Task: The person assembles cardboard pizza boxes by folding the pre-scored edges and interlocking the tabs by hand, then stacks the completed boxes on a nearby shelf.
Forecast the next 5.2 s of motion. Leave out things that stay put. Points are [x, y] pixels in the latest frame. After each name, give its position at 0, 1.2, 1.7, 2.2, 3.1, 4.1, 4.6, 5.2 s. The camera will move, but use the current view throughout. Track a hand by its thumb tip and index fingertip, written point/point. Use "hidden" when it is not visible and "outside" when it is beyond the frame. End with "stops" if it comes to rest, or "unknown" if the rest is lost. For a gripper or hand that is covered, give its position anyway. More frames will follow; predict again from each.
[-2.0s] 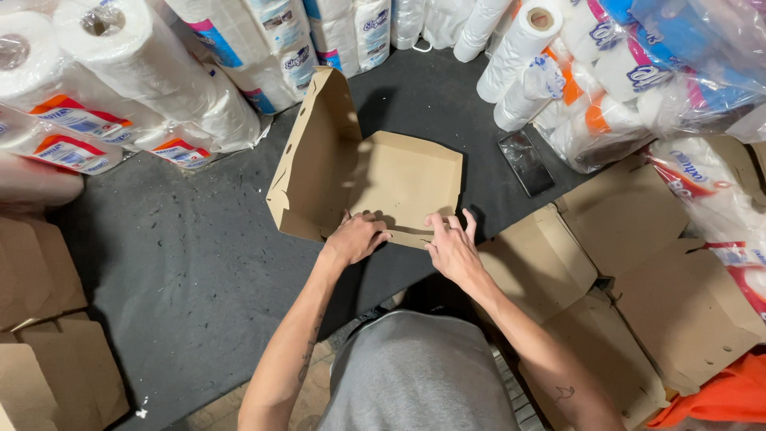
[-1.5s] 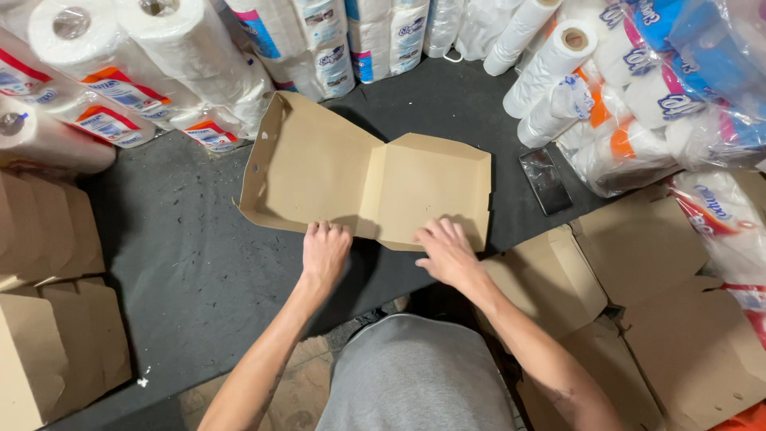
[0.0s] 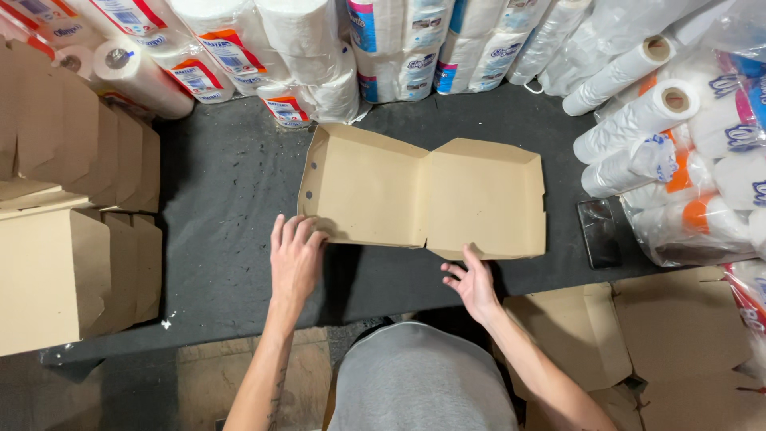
brown cardboard pizza box: [421, 195] [419, 160] [417, 158] [416, 158] [414, 159] [416, 183] [411, 227] [240, 279]
left hand: [325, 248]/[325, 237] [372, 257]/[376, 253] [339, 246]/[346, 242] [338, 241]/[338, 235] [353, 253]/[355, 246] [376, 279]/[373, 268] [375, 266]/[364, 259] [205, 346]/[196, 331]
right hand: [466, 244]/[462, 251] [439, 268]/[434, 263] [447, 267]/[440, 262] [438, 265]/[434, 259] [439, 268]/[433, 250] [472, 210]/[469, 181] [452, 255]/[460, 233] [334, 332]/[322, 307]

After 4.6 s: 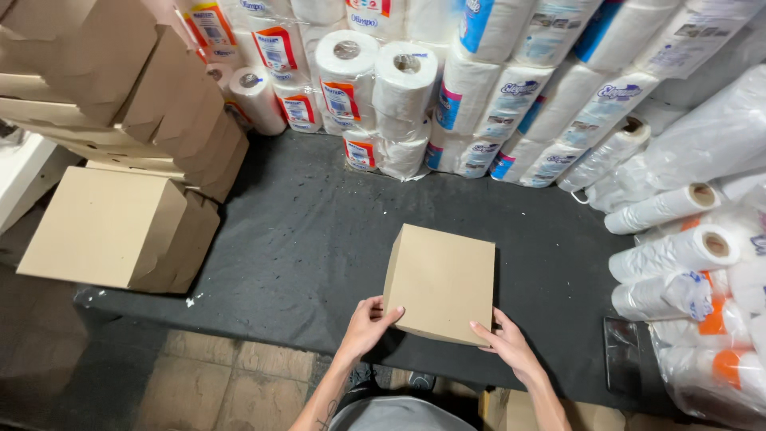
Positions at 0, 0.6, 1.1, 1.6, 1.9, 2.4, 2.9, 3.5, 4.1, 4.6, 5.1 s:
brown cardboard pizza box: [440, 285] [278, 281] [85, 216] [173, 245] [233, 306] [201, 307] [183, 319] [76, 217] [80, 214] [93, 207] [64, 222]
left hand: [399, 309]/[388, 301] [228, 330]/[221, 315] [8, 247]/outside [214, 262]/[189, 277] [273, 289]/[257, 285] [236, 355]/[192, 372] [121, 371]/[114, 350] outside outside [21, 248]/[29, 274] outside
right hand: [472, 322]/[484, 305] [342, 358]/[338, 332] [331, 375]/[330, 361] outside outside [399, 429]/[399, 416] [347, 411]/[346, 401] [338, 397]/[337, 387] [318, 388]/[317, 380] [323, 387]/[322, 378] [344, 398]/[343, 389]

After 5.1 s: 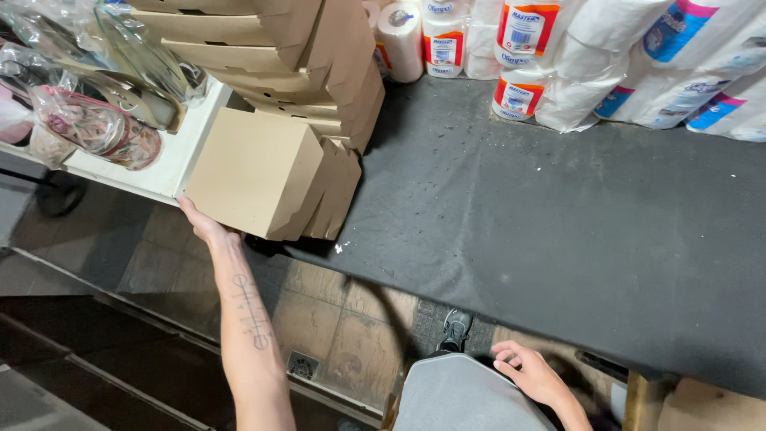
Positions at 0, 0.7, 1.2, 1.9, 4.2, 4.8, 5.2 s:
brown cardboard pizza box: [254, 174] [256, 156] hidden hidden hidden hidden hidden
unfolded cardboard pizza box blank: [712, 417] [712, 417] outside outside [723, 189] [743, 208] [763, 209]
left hand: [183, 195]/[208, 190] [231, 210]/[221, 215] [449, 249]/[437, 258] outside [587, 425]/[583, 428] [589, 274]/[588, 273] [608, 270]/[615, 264]
right hand: [498, 363]/[493, 353] [529, 386]/[523, 375] outside outside [662, 280]/[655, 278] [665, 273]/[652, 281] [655, 276]/[651, 268]

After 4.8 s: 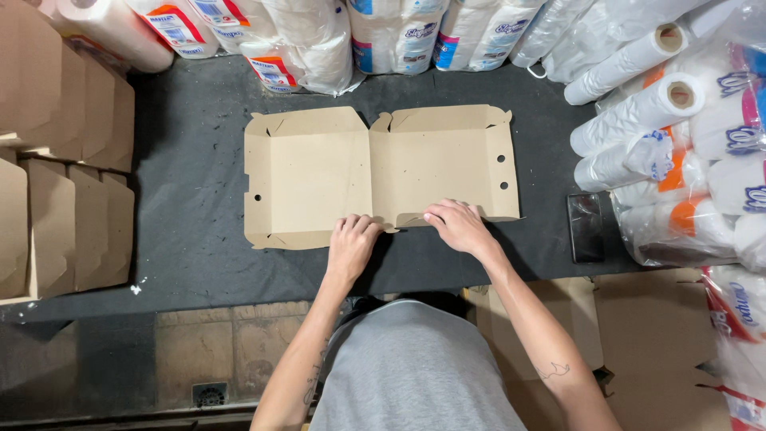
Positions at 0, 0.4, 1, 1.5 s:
unfolded cardboard pizza box blank: [373, 175] [385, 172] [424, 182] [418, 178]
left hand: [379, 231]/[379, 231] [394, 223]/[394, 217] [342, 268]/[337, 249] [303, 254]/[311, 252]
right hand: [427, 214]/[425, 222] [415, 222]/[414, 214] [435, 227]/[431, 230] [368, 251]/[365, 243]

